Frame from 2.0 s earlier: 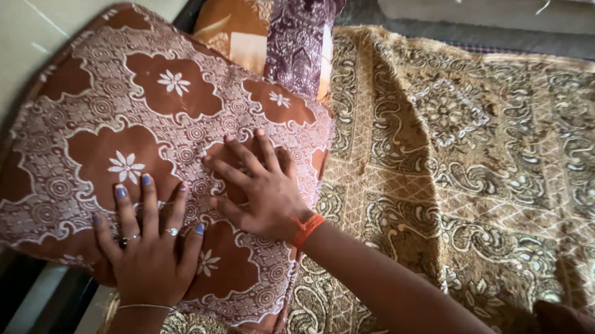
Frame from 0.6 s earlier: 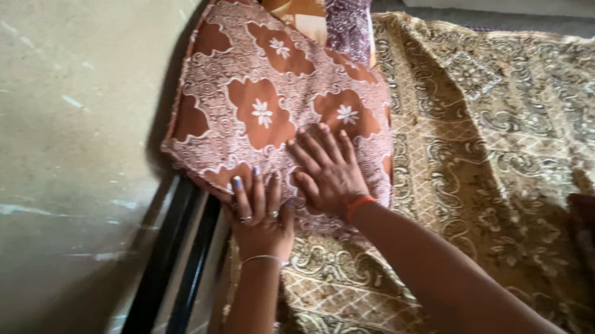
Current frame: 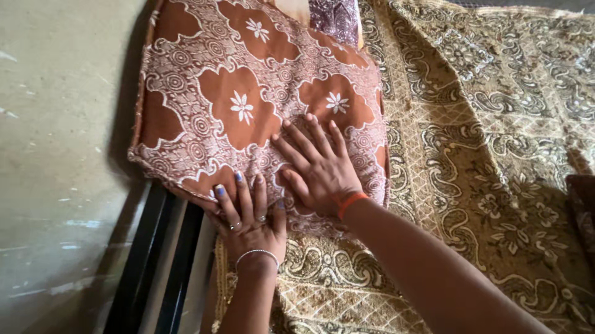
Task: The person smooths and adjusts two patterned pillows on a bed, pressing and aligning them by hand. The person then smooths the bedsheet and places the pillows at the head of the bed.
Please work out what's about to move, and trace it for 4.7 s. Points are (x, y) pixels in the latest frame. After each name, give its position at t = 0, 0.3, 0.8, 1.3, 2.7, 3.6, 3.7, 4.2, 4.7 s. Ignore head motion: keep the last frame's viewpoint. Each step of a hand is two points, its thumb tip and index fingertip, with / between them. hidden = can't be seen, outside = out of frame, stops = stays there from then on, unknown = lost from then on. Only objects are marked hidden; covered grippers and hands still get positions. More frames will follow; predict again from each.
brown floral pillow: (262, 113) (261, 112) (262, 116) (262, 118) (259, 130) (254, 134) (251, 134) (252, 123) (250, 120)
left hand: (283, 204)/(261, 176) (282, 203)/(261, 174) (281, 207)/(259, 176) (280, 205)/(260, 177) (281, 212)/(260, 184) (279, 206)/(258, 178) (277, 209)/(256, 180) (254, 143)/(245, 106) (257, 104)/(250, 63)
right hand: (287, 173)/(277, 134) (288, 171)/(279, 132) (288, 173)/(278, 135) (289, 175)/(279, 138) (289, 181)/(278, 145) (289, 178)/(279, 143) (288, 178)/(279, 145) (344, 144)/(371, 134) (342, 144)/(371, 137)

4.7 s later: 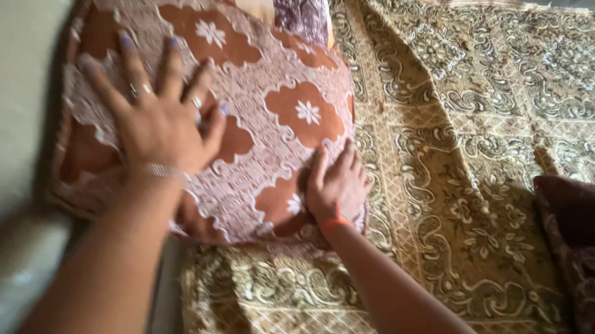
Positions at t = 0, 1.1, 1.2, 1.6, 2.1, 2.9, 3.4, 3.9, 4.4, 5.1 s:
brown floral pillow: (214, 125) (199, 100) (203, 99) (214, 109) (212, 122) outside stops
gold patterned bedsheet: (437, 181) (437, 181) (437, 181) (437, 181) (437, 181) (437, 181) (437, 181) (437, 181) (454, 302) outside
left hand: (218, 109)/(206, 58) (213, 107)/(199, 59) (213, 107)/(201, 62) (214, 114)/(210, 68) (188, 169)/(195, 133) (240, 268)/(235, 215) outside outside outside outside
right hand: (322, 149)/(354, 139) (325, 119)/(348, 121) (328, 123)/(346, 132) (353, 121)/(359, 130) (300, 170)/(306, 166) (318, 291)/(311, 230) outside outside/(355, 326) outside outside

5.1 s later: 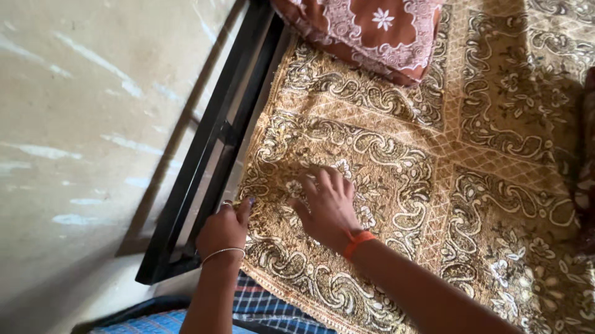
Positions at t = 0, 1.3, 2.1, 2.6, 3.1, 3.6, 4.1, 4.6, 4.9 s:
purple and orange patchwork pillow: (588, 162) (588, 162) (588, 162) (588, 162) (588, 162) (588, 162) (588, 162) (588, 162) (577, 188)
gold patterned bedsheet: (428, 158) (426, 164) (411, 179) (419, 176) stops
left hand: (247, 200)/(233, 215) (236, 239)/(215, 256) (211, 247)/(203, 233) (304, 230)/(281, 197) (303, 230)/(280, 199) (302, 229)/(280, 199) (389, 217)/(359, 195) (589, 196)/(551, 170) outside/(549, 153)
right hand: (290, 203)/(293, 176) (247, 332)/(246, 307) outside/(252, 318) (390, 259)/(383, 226) (390, 254)/(384, 222) (391, 253)/(386, 222) (437, 230)/(436, 196) outside outside

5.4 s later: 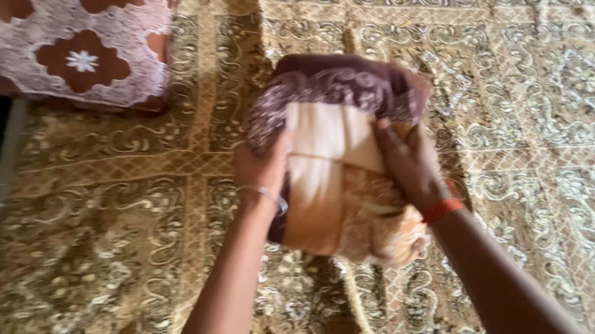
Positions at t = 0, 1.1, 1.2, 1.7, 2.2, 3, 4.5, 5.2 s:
purple and orange patchwork pillow: (337, 158) (258, 184) (258, 182) (249, 189) (258, 178) (264, 178) (269, 182) (271, 187)
left hand: (287, 131)/(263, 142) (222, 190)/(195, 156) (217, 196)/(197, 171) (229, 222)/(196, 181) (259, 205)/(243, 174) (259, 201)/(241, 170) (264, 208)/(244, 172) (264, 212)/(251, 174)
right hand: (378, 123)/(384, 117) (258, 204)/(266, 211) (254, 215)/(260, 222) (265, 215)/(266, 220) (278, 219)/(295, 212) (292, 222)/(293, 221) (281, 156)/(284, 169) (282, 134)/(296, 129)

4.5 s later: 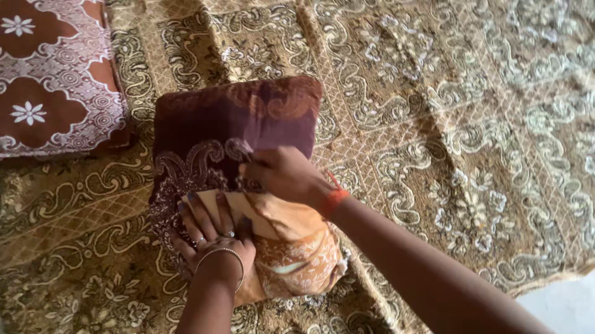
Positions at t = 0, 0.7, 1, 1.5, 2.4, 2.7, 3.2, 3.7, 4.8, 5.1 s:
left hand: (246, 220)/(215, 189) (247, 225)/(223, 190) (249, 217)/(226, 189) (249, 226)/(229, 201) (245, 197)/(211, 159) (245, 216)/(219, 197) (240, 206)/(209, 176) (246, 208)/(218, 177) (200, 214)/(205, 214) (226, 221)/(231, 228)
right hand: (249, 167)/(256, 178) (244, 143)/(258, 134) (200, 155)/(211, 131) (189, 141)/(203, 144) (233, 125)/(243, 113) (250, 128)/(263, 139) (255, 134)/(271, 144) (214, 142)/(210, 112) (226, 141)/(219, 111) (232, 136)/(226, 105)

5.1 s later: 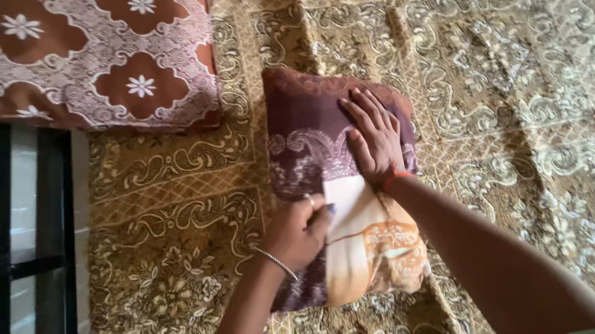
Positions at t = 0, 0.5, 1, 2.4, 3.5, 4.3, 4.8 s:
purple and orange patchwork pillow: (342, 190) (341, 191) (341, 191) (343, 178) (344, 188) (328, 194) (337, 199)
left hand: (329, 215)/(329, 222) (277, 189)/(272, 185) (261, 177)/(260, 179) (293, 118)/(285, 129) (285, 259)/(272, 284) (250, 271)/(247, 270) (341, 220)/(320, 184)
right hand: (351, 130)/(344, 99) (351, 130)/(344, 98) (348, 131)/(342, 100) (358, 128)/(352, 98) (353, 132)/(349, 99) (355, 137)/(349, 107) (374, 253)/(374, 207)

